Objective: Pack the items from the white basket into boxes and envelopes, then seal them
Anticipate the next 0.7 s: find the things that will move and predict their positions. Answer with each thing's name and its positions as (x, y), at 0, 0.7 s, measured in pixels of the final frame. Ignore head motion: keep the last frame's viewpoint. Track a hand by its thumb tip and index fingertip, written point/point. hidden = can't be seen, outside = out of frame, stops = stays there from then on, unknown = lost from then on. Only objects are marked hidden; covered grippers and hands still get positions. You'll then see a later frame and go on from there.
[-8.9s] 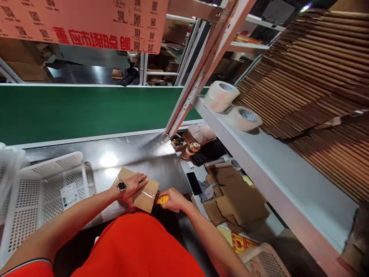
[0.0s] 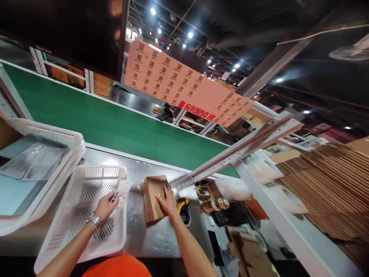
small cardboard box: (155, 199) (165, 200)
white shipping label: (122, 192) (165, 222)
left hand: (118, 199)/(119, 199) (168, 220)/(163, 218)
right hand: (156, 195)/(162, 185) (174, 227)/(169, 227)

